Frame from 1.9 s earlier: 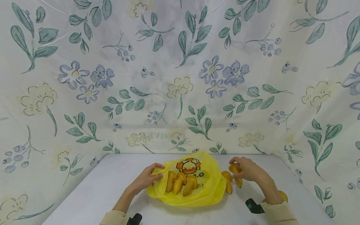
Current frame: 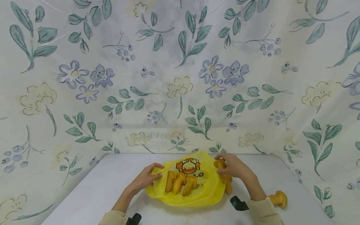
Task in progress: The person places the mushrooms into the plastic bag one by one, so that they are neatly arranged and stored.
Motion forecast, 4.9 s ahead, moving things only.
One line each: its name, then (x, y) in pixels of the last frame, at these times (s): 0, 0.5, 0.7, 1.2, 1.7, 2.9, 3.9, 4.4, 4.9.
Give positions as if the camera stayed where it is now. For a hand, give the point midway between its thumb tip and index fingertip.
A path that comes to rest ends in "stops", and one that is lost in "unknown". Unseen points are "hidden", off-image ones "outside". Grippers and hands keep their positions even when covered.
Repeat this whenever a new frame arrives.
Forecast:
yellow-brown mushroom: (221, 170) (216, 169) (216, 169) (213, 171) (208, 173) (201, 175) (202, 180) stops
right hand: (207, 165) (202, 164) (201, 164) (198, 166) (194, 168) (188, 170) (189, 178) stops

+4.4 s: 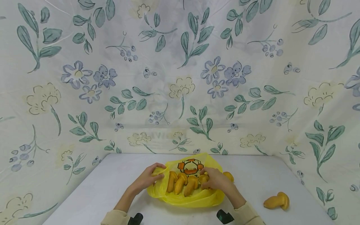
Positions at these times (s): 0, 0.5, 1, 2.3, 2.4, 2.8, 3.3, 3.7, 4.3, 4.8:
right hand: (191, 180) (191, 180) (192, 179) (198, 171) (198, 170) (200, 169) (206, 169) (210, 168) (213, 169) (216, 171)

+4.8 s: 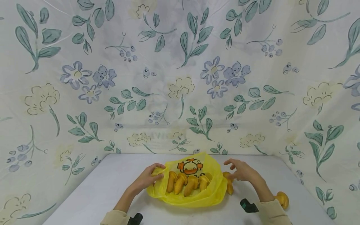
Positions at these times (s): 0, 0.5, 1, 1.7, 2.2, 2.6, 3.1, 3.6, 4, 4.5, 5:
yellow-brown mushroom: (229, 182) (229, 182) (229, 183) (229, 183) (230, 184) (230, 183) (231, 183) (232, 178) (233, 175) (233, 172) (231, 170)
right hand: (216, 171) (217, 174) (216, 177) (217, 178) (217, 178) (217, 179) (217, 178) (219, 174) (220, 171) (220, 169) (217, 166)

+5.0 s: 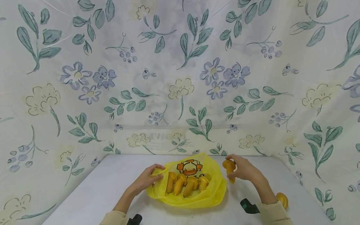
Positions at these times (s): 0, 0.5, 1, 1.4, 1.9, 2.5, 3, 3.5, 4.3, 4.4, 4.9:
yellow-brown mushroom: (230, 171) (227, 169) (221, 170) (219, 170) (215, 171) (210, 171) (206, 172) (201, 173) (190, 174) (190, 174) (186, 175)
right hand: (217, 167) (214, 166) (209, 166) (206, 167) (202, 168) (197, 168) (193, 168) (188, 170) (178, 171) (177, 171) (175, 171)

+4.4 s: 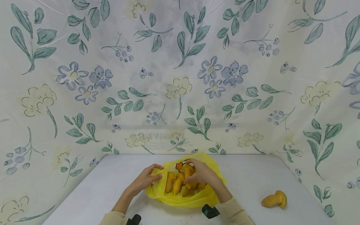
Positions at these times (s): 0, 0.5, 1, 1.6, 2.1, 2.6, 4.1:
right hand: (176, 170) (173, 171) (171, 171) (171, 170) (173, 171) (176, 169) (192, 164)

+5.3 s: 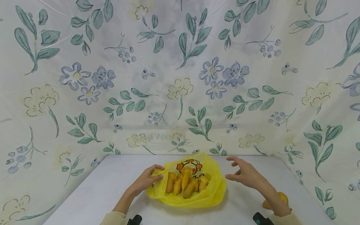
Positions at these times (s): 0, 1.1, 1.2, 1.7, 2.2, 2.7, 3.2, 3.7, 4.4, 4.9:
yellow-brown mushroom: (277, 201) (277, 201) (277, 201) (277, 201) (277, 201) (277, 201) (275, 202) (272, 196) stops
right hand: (216, 167) (235, 170) (236, 170) (239, 173) (247, 178) (255, 184) (260, 187) (261, 190) (259, 192) (258, 191)

